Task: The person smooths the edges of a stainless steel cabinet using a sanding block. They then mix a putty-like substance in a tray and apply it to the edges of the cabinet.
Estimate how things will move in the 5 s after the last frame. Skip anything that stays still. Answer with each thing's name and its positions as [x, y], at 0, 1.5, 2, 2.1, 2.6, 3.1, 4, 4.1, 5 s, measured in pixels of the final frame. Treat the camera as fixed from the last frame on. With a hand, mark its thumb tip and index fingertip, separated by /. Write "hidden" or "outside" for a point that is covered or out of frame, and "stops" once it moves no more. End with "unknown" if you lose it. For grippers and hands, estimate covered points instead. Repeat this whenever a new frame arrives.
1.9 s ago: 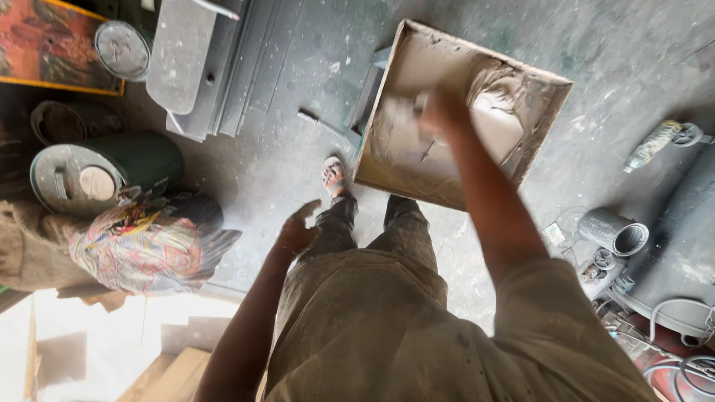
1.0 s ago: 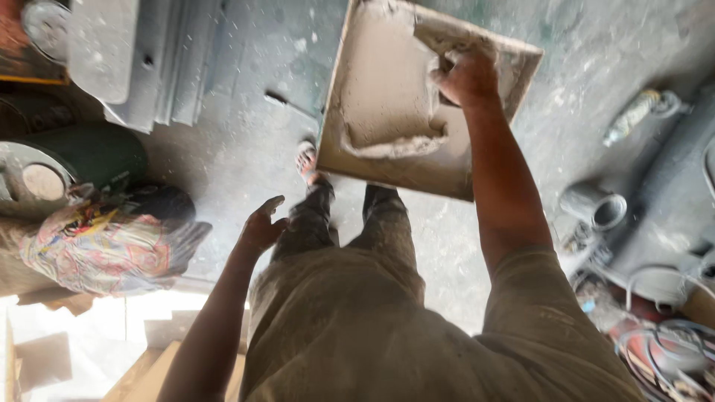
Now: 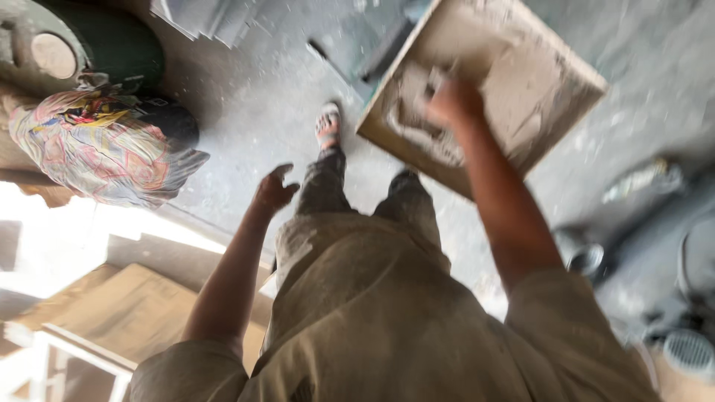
T-shaped putty scraper: [452, 76] [443, 134] [449, 58] [487, 50] [460, 42] [457, 48] [511, 98] [503, 130] [443, 92]
left hand: [307, 181]/[296, 156] [369, 231]/[349, 217] [375, 245]/[357, 232] [370, 241]/[352, 228] [352, 212]/[337, 199] [364, 229]/[345, 213] [311, 178]/[301, 154] [295, 175]/[287, 153] [280, 163]/[271, 146]
right hand: [417, 100]/[433, 74] [464, 123]/[449, 142] [464, 70]/[436, 72] [517, 61]/[478, 69] [463, 47]/[439, 33] [468, 53]/[459, 36] [487, 111]/[514, 85] [475, 129]/[500, 106] [466, 75]/[443, 81]

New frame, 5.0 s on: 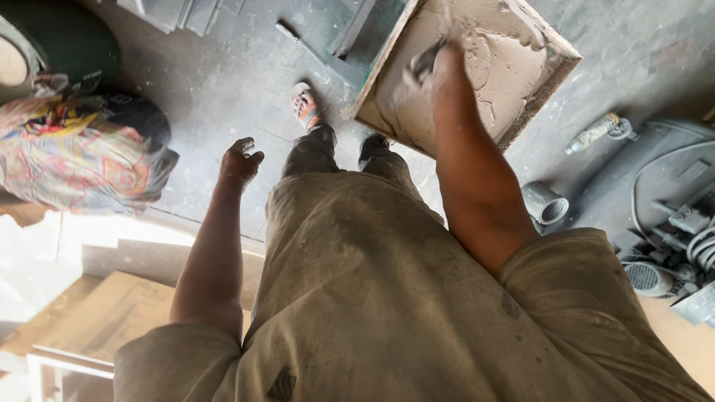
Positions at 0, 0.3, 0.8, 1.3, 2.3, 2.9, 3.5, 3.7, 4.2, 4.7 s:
T-shaped putty scraper: [425, 61] [485, 51] [467, 57] [421, 70] [416, 83] [512, 34] [488, 46] [459, 111] [418, 85] [430, 23]
left hand: [267, 150]/[254, 133] [271, 150]/[258, 134] [285, 118]/[272, 94] [276, 171]/[260, 153] [363, 206]/[346, 194] [357, 203]/[340, 191] [356, 194]/[339, 183] [354, 194]/[336, 182] [359, 219]/[342, 212] [360, 198]/[343, 186]
right hand: [446, 43]/[424, 51] [508, 48]/[498, 44] [463, 63]/[474, 55] [399, 93]/[405, 57] [429, 115]/[403, 99] [544, 40]/[505, 51] [526, 51]/[488, 58] [473, 90]/[458, 115] [433, 72]/[416, 88] [464, 28]/[422, 39]

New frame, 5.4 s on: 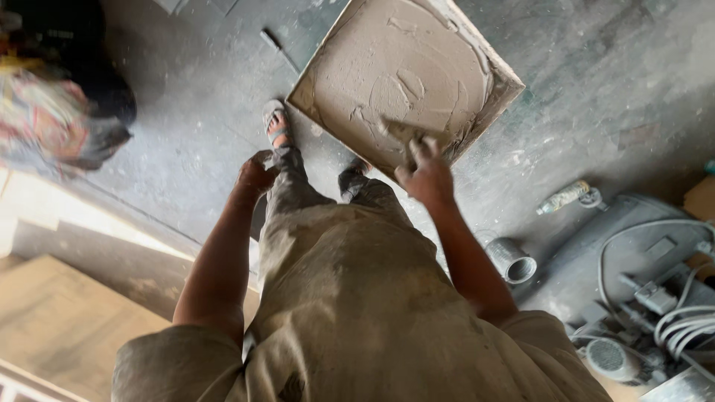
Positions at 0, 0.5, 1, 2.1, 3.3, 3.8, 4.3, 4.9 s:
T-shaped putty scraper: [411, 137] [440, 116] [451, 48] [468, 152] [463, 165] [661, 133] [471, 135] [417, 184]
left hand: [285, 160]/[274, 141] [193, 175]/[182, 156] [251, 125]/[247, 102] [490, 61]/[536, 128] [442, 71]/[486, 101] [552, 58]/[632, 126] [465, 37]/[537, 70] [439, 148]/[481, 110]
right hand: [406, 161]/[422, 131] [409, 127]/[440, 116] [412, 63]/[435, 58] [505, 161]/[479, 115] [484, 211]/[474, 156] [588, 183]/[645, 168] [461, 170]/[453, 179] [427, 204]/[418, 164]

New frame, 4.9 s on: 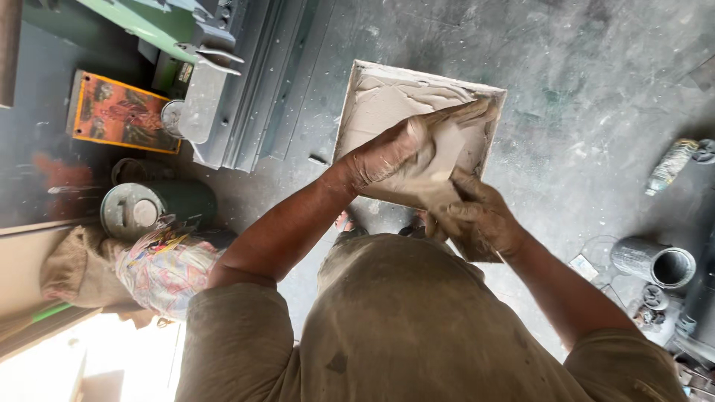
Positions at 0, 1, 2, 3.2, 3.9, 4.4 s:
T-shaped putty scraper: [441, 195] [603, 132] [448, 172] [421, 185] [391, 117] [376, 101]
left hand: [414, 151]/[456, 118] [334, 128]/[350, 125] [343, 235]/[365, 224] [459, 220]/[450, 209] [455, 235]/[450, 223] [455, 251]/[452, 239]
right hand: [456, 207]/[436, 181] [638, 176]/[624, 117] [468, 167]/[451, 181] [450, 182]/[441, 188] [411, 99]/[416, 122] [391, 88]/[402, 109]

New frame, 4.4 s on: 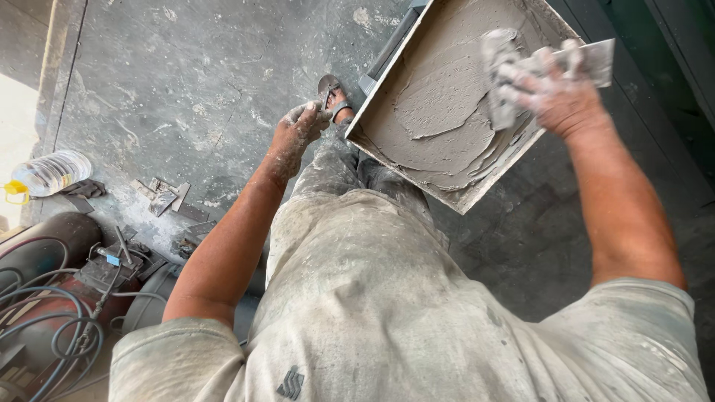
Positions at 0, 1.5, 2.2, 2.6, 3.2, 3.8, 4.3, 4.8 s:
T-shaped putty scraper: [523, 74] [492, 94] [456, 69] [482, 180] [450, 141] [400, 115] [504, 86] [464, 142]
left hand: [313, 105]/[321, 106] [363, 46]/[368, 50] [348, 30]/[353, 37] [369, 56]/[370, 64] [360, 122]/[361, 121] [320, 77]/[325, 74] [312, 115]/[315, 114] [345, 102]/[344, 103]
right hand: [525, 98]/[493, 102] [470, 115]/[486, 118] [412, 71]/[448, 50] [468, 216]/[470, 180] [425, 162]/[456, 125] [424, 151]/[399, 132] [515, 135]/[505, 102] [468, 190]/[469, 156]

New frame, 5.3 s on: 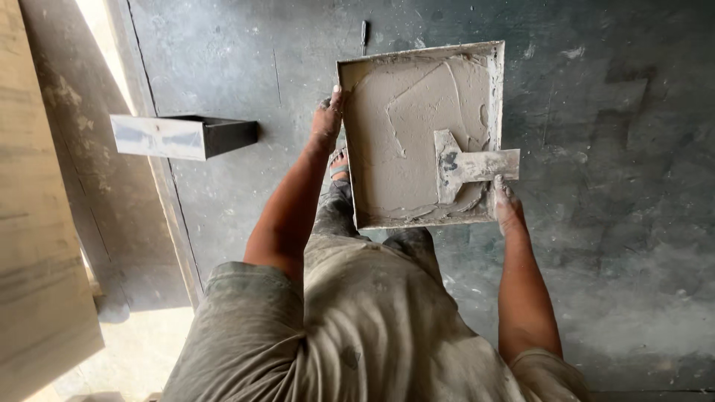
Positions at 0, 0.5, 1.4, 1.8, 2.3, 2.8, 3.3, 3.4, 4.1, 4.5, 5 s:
T-shaped putty scraper: [467, 166] [468, 169] [451, 396] [400, 382] [399, 381] [401, 322] [382, 292] [384, 286] [411, 314] [389, 314] [363, 290]
gray open metal can: [372, 369] [372, 369] [372, 369] [372, 369] [372, 369] [372, 369] [372, 369] [372, 369] [346, 356] [311, 329] [323, 336]
left hand: [341, 74]/[341, 92] [351, 24]/[348, 62] [503, 266]/[475, 269] [501, 319]/[484, 298] [475, 326]/[462, 318] [444, 293]/[447, 282] [418, 258]/[418, 252] [424, 250]/[426, 244] [437, 289]/[443, 280] [404, 280]/[409, 277] [428, 275]/[435, 257]
right hand: [498, 166]/[491, 172] [487, 164]/[499, 168] outside outside outside/[379, 399] [394, 339]/[390, 332] [404, 343]/[401, 348] [418, 330]/[420, 349] [340, 339]/[341, 353] [311, 316]/[307, 334] [354, 301]/[350, 293]

